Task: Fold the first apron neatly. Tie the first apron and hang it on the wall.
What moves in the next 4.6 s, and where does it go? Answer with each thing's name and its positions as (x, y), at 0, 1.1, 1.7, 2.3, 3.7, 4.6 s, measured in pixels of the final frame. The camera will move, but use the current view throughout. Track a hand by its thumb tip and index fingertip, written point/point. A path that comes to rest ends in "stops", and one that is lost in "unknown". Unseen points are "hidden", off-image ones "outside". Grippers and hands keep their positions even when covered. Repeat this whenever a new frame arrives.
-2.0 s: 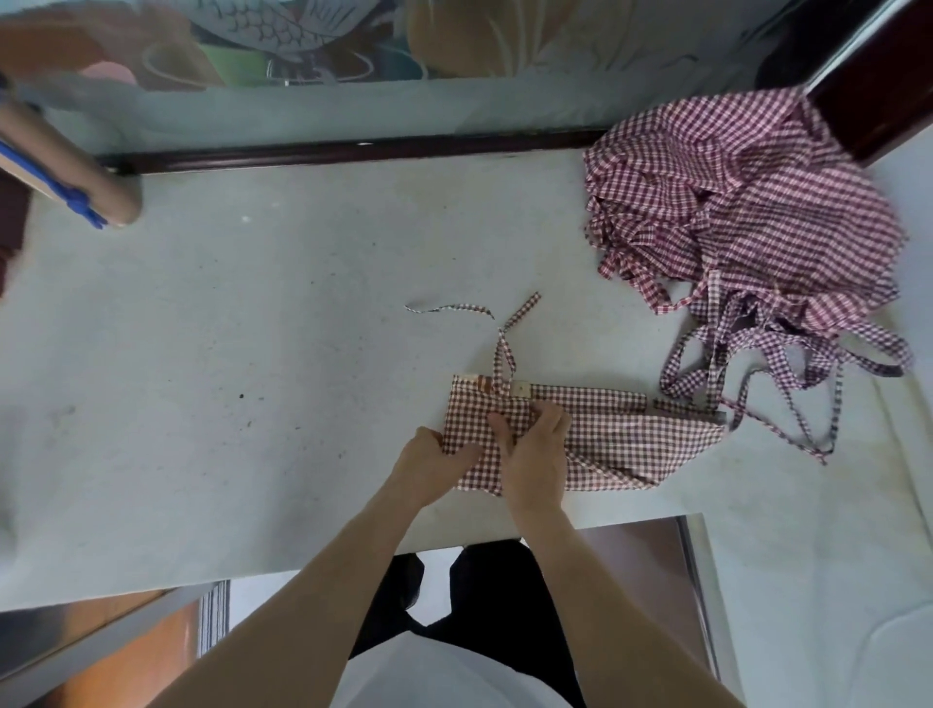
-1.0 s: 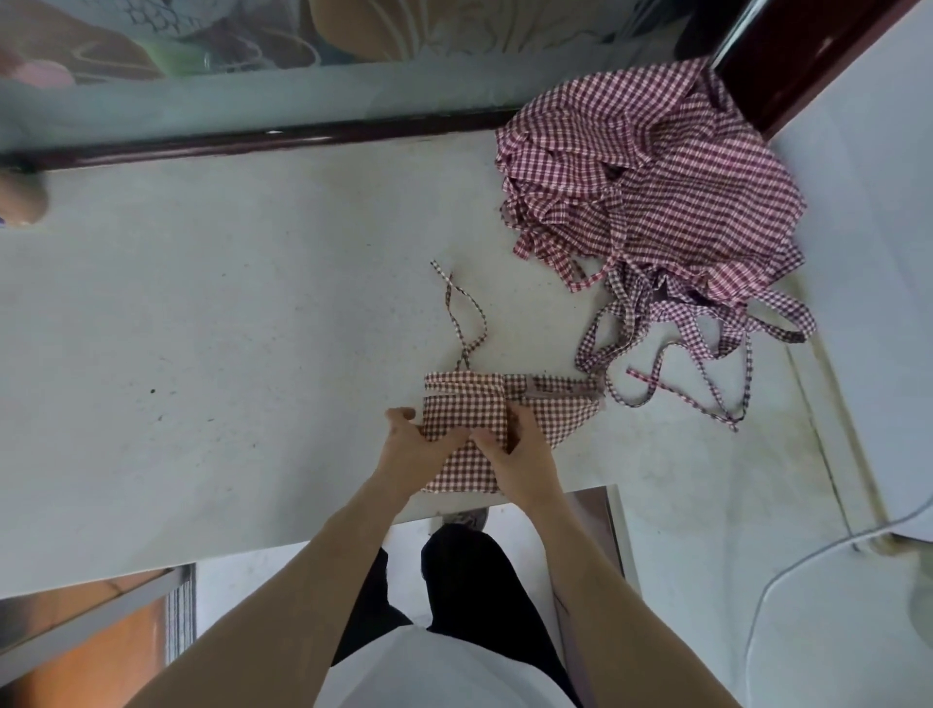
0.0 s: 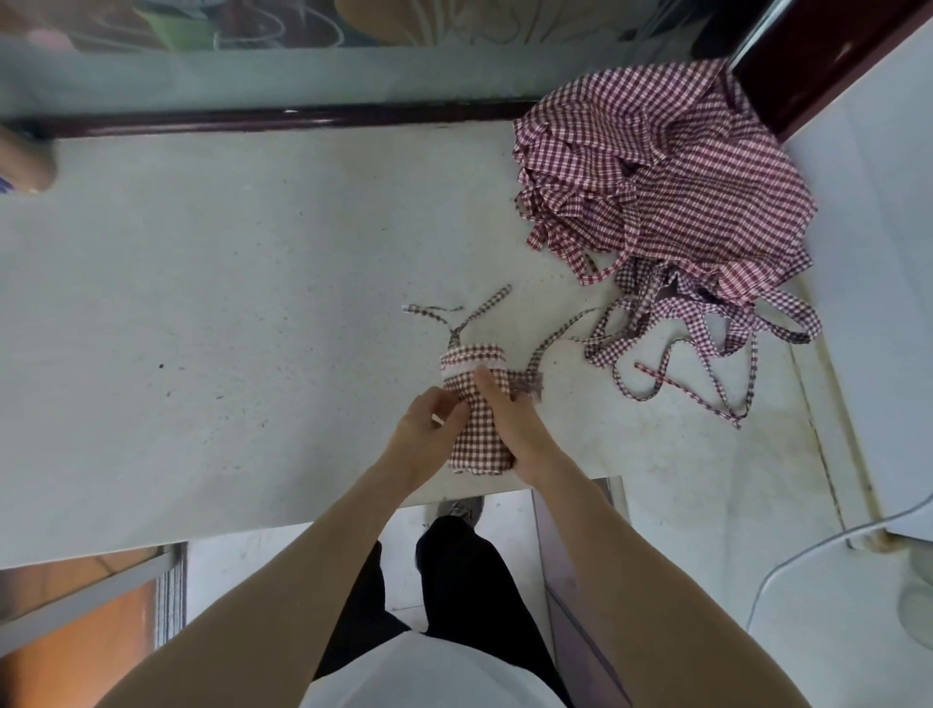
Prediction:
brown-and-white checkered apron: (478, 410) (490, 415) (421, 332) (397, 384) (389, 446) (374, 456)
left hand: (466, 402)/(464, 404) (472, 389)/(462, 384) (407, 320)/(390, 322) (399, 332)/(419, 288) (380, 451)/(390, 341) (352, 356)/(374, 324)
right hand: (475, 366)/(478, 386) (478, 383)/(478, 364) (452, 304)/(486, 257) (433, 311)/(445, 322) (405, 333)/(407, 332) (371, 343)/(370, 311)

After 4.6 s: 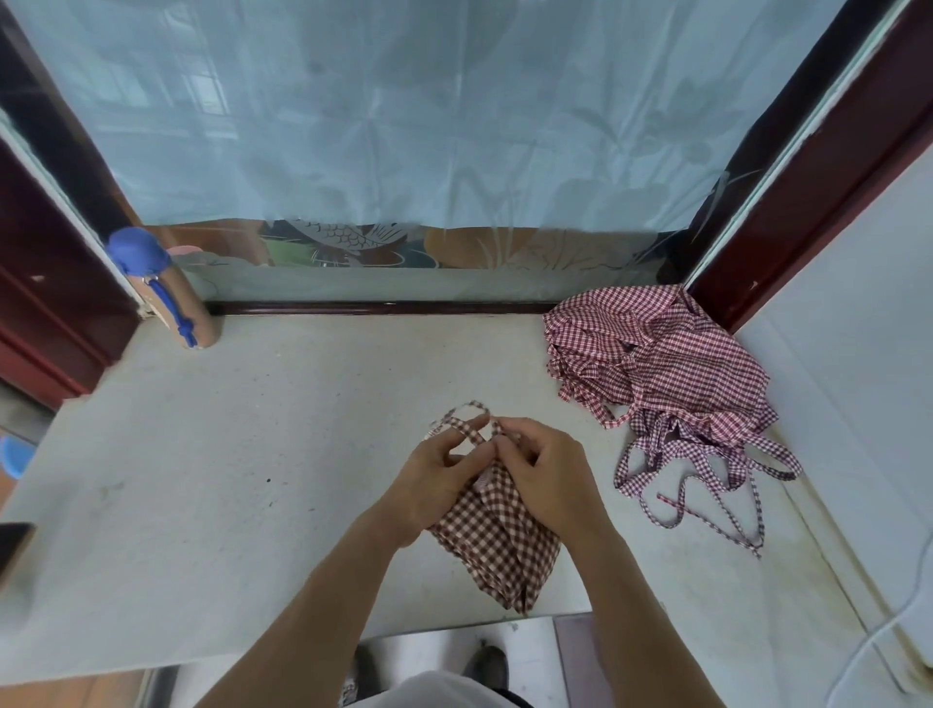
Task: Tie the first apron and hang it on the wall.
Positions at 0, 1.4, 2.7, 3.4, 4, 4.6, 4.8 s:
brown-and-white checkered apron: (496, 518) (494, 462) (496, 500) (467, 537) (471, 547) (476, 549) (478, 545)
left hand: (491, 441)/(497, 426) (460, 424)/(479, 436) (448, 478)/(435, 502) (483, 524)/(464, 538) (481, 515)/(485, 536) (485, 531)/(475, 512) (489, 530)/(473, 523)
right hand: (498, 436)/(493, 418) (538, 437)/(538, 430) (492, 493)/(513, 493) (504, 520)/(506, 531) (487, 516)/(488, 527) (486, 543)/(475, 523) (488, 516)/(484, 533)

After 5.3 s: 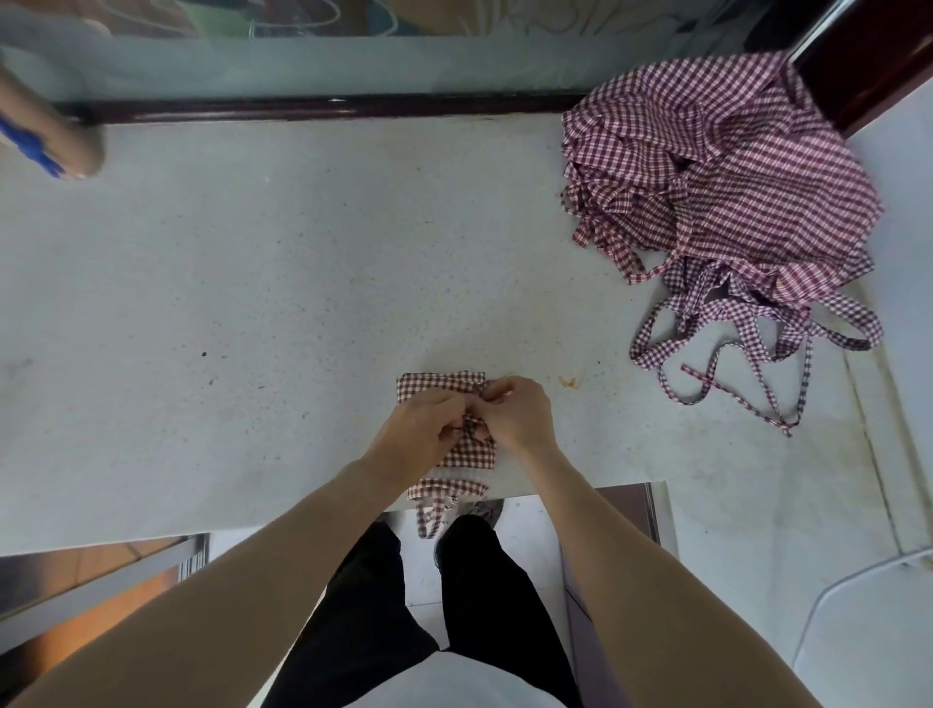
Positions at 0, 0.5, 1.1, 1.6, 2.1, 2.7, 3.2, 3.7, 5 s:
brown-and-white checkered apron: (453, 434) (458, 421) (469, 412) (464, 407) (459, 445) stops
left hand: (443, 432)/(453, 430) (456, 402)/(441, 401) (440, 414)/(426, 414) (436, 410)/(432, 409) (459, 414)/(448, 407) (468, 427)/(460, 399) (468, 422)/(460, 415) (461, 430)/(470, 436) (467, 440)/(464, 436)
right hand: (465, 396)/(480, 399) (448, 434)/(465, 419) (521, 404)/(540, 435) (522, 380)/(524, 397) (475, 390)/(472, 424) (469, 427)/(464, 422) (462, 419)/(464, 426) (471, 409)/(466, 419) (475, 446)/(477, 441)

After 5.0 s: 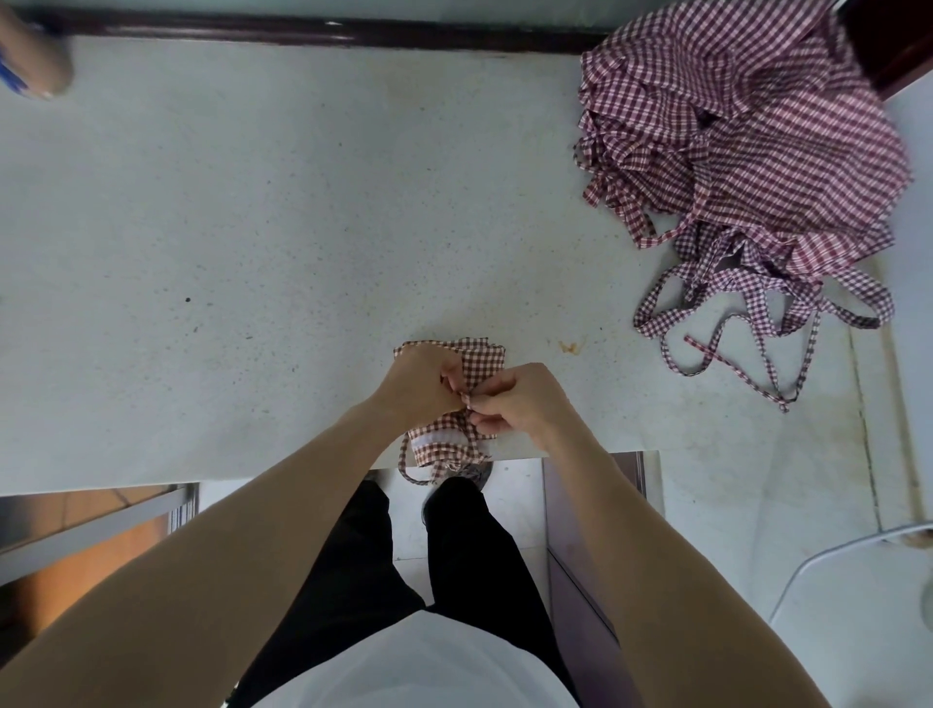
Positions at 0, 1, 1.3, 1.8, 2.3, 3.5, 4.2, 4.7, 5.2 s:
brown-and-white checkered apron: (453, 406) (460, 405) (454, 405) (456, 405) (443, 396) (464, 136) (461, 235) (413, 236) (509, 180)
left hand: (463, 401)/(460, 396) (450, 377)/(441, 388) (443, 363)/(436, 376) (442, 356)/(436, 373) (450, 402)/(428, 419) (414, 141)/(462, 236) (431, 220)/(433, 289) (319, 159)/(333, 270) (324, 153)/(330, 182)
right hand: (470, 408)/(473, 403) (484, 416)/(486, 419) (473, 420)/(480, 426) (470, 427)/(480, 436) (466, 452)/(473, 416) (489, 200)/(528, 120) (530, 125)/(505, 124) (481, 438)/(469, 139) (525, 219)/(551, 207)

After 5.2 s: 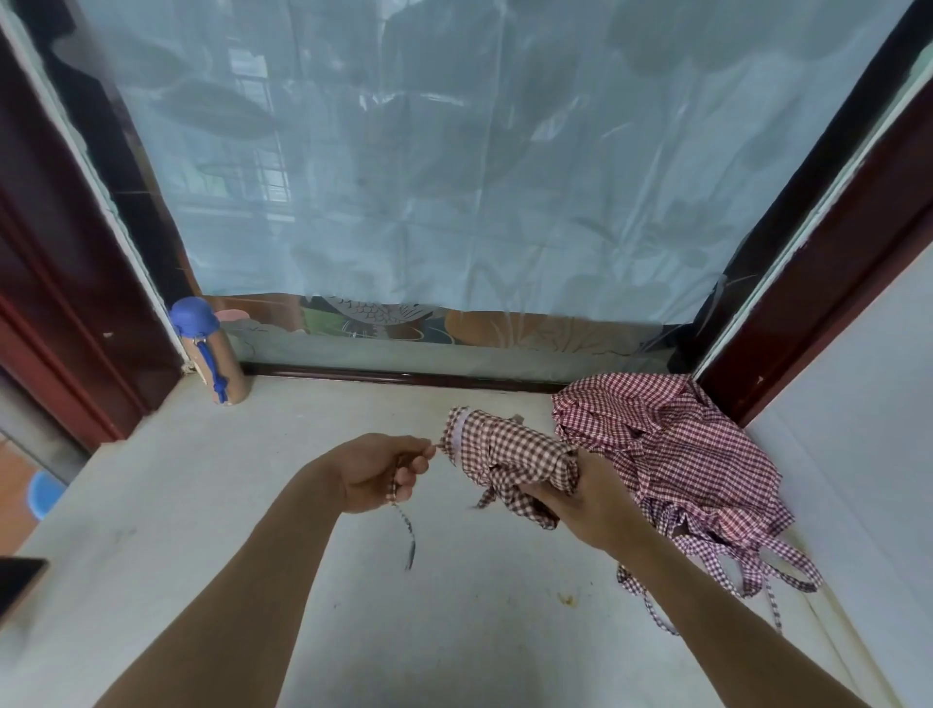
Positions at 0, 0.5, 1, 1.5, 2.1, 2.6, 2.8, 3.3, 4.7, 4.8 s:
brown-and-white checkered apron: (512, 460) (511, 533) (454, 601) (428, 614) (431, 608) (451, 633) (456, 633) (463, 649) (456, 647) (455, 646)
left hand: (426, 445)/(430, 457) (496, 525)/(477, 553) (443, 574)/(415, 605) (410, 600)/(401, 616) (424, 603)/(428, 610) (433, 598)/(438, 590) (443, 593)/(446, 589) (459, 616)/(453, 601) (460, 614)/(441, 614) (461, 611)/(440, 610)
right hand: (520, 477)/(532, 473) (492, 527)/(528, 530) (440, 607)/(491, 607) (401, 612)/(433, 625) (431, 587)/(443, 611) (476, 572)/(468, 579) (471, 582)/(465, 577) (465, 605)/(454, 594) (457, 625)/(470, 623) (460, 621)/(473, 624)

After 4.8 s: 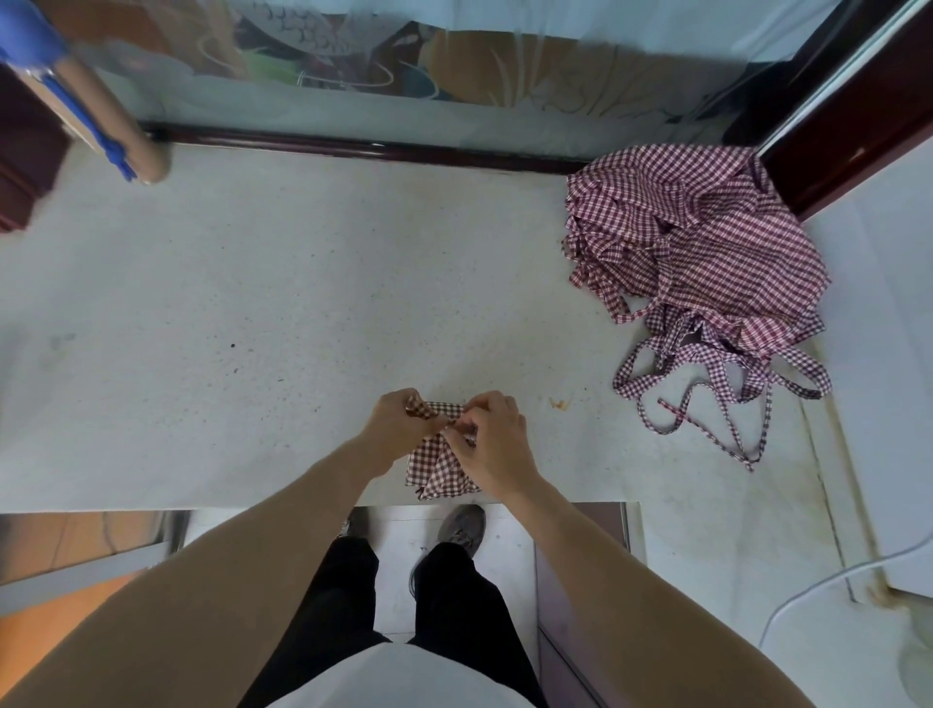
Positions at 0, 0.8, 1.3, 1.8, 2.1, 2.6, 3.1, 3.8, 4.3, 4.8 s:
brown-and-white checkered apron: (440, 451) (456, 437) (466, 451) (467, 447) (471, 435) (477, 423) (457, 456) (457, 463) (443, 470) (436, 465)
left hand: (446, 420)/(423, 421) (451, 419)/(433, 432) (427, 435)/(418, 443) (417, 430)/(406, 436) (430, 404)/(419, 410) (443, 382)/(442, 375) (459, 411)/(456, 415) (455, 423)/(443, 422) (444, 429)/(437, 428) (426, 415)/(432, 424)
right hand: (445, 429)/(459, 430) (465, 422)/(472, 450) (492, 450)/(504, 463) (511, 449)/(527, 470) (502, 439)/(505, 453) (517, 385)/(519, 415) (474, 424)/(460, 434) (457, 419)/(445, 422) (449, 420)/(440, 433) (450, 404)/(447, 421)

